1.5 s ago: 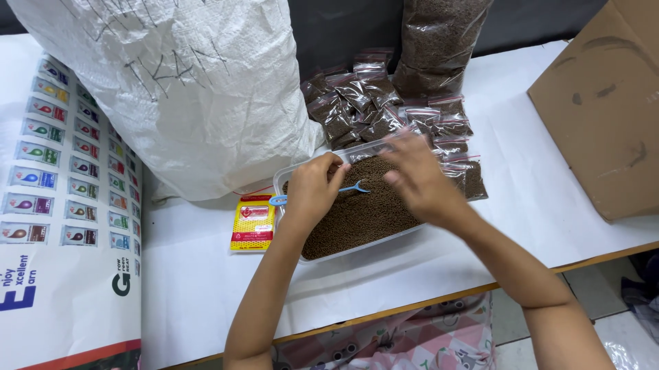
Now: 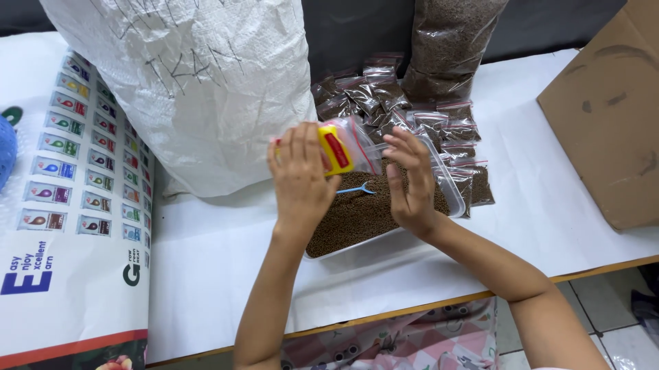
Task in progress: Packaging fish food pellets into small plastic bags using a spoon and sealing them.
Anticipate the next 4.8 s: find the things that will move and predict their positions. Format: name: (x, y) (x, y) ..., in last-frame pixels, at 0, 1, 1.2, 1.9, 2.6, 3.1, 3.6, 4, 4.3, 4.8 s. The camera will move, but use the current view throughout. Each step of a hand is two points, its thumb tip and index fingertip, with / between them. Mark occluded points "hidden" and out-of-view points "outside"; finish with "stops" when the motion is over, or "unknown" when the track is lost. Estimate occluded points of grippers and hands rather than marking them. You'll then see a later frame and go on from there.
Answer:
yellow and red packet of zip bags: (335, 148) (344, 164) (333, 156) (253, 211) stops
small clear empty zip bag: hidden hidden (376, 160) (369, 184) (355, 141) (370, 160) (381, 154) (381, 149) (379, 144) (376, 144)
left hand: (333, 172)/(312, 123) (349, 173)/(342, 138) (339, 166)/(322, 134) (269, 173)/(209, 135) (336, 139)/(342, 138) (367, 159)/(368, 163) (376, 164)/(378, 158) (377, 166)/(377, 155) stops
right hand: (392, 166)/(381, 151) (366, 172)/(373, 175) (386, 164)/(387, 167) (384, 165)/(378, 158) (386, 155)/(401, 129) (371, 163)/(367, 170) (385, 155)/(377, 168) (385, 157)/(376, 168) (385, 158)/(377, 172) (381, 160)/(374, 171)

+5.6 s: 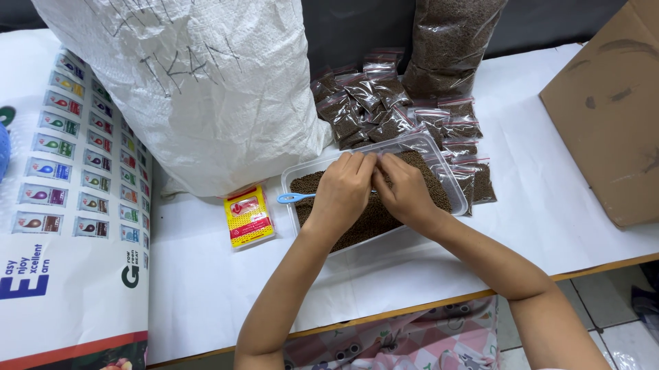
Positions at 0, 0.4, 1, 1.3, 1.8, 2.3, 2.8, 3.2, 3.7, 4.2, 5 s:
small clear empty zip bag: (376, 160) (372, 164) (372, 162) (367, 160) (366, 161) (362, 156) (364, 151) (365, 164) (362, 161) (362, 156) (356, 148)
left hand: (370, 167)/(373, 156) (366, 173)/(373, 164) (368, 166)/(374, 159) (371, 168)/(377, 161) (358, 161)/(360, 157) (359, 161)/(359, 160) (362, 164)/(362, 166) (370, 167)/(365, 164) (340, 141)/(340, 123) (334, 139)/(339, 141) (325, 135)/(329, 135)
right hand: (373, 166)/(374, 173) (373, 169)/(377, 178) (368, 176)/(373, 181) (370, 175)/(369, 181) (369, 169)/(371, 177) (366, 169)/(363, 157) (365, 170)/(363, 161) (364, 173)/(367, 162) (382, 169)/(372, 168) (376, 168)/(376, 158) (381, 163)/(378, 152)

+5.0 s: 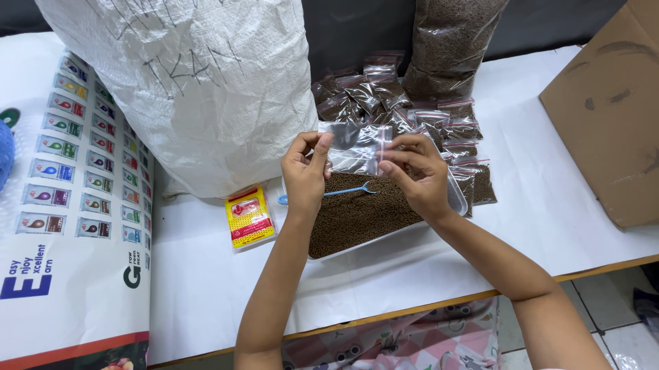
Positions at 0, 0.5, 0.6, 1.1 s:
left hand: (326, 137)/(329, 136) (326, 137)/(331, 140) (325, 137)/(329, 140) (359, 182)/(367, 141)
right hand: (381, 164)/(377, 153) (373, 179)/(362, 176) (373, 178)/(362, 175) (378, 175)/(366, 178)

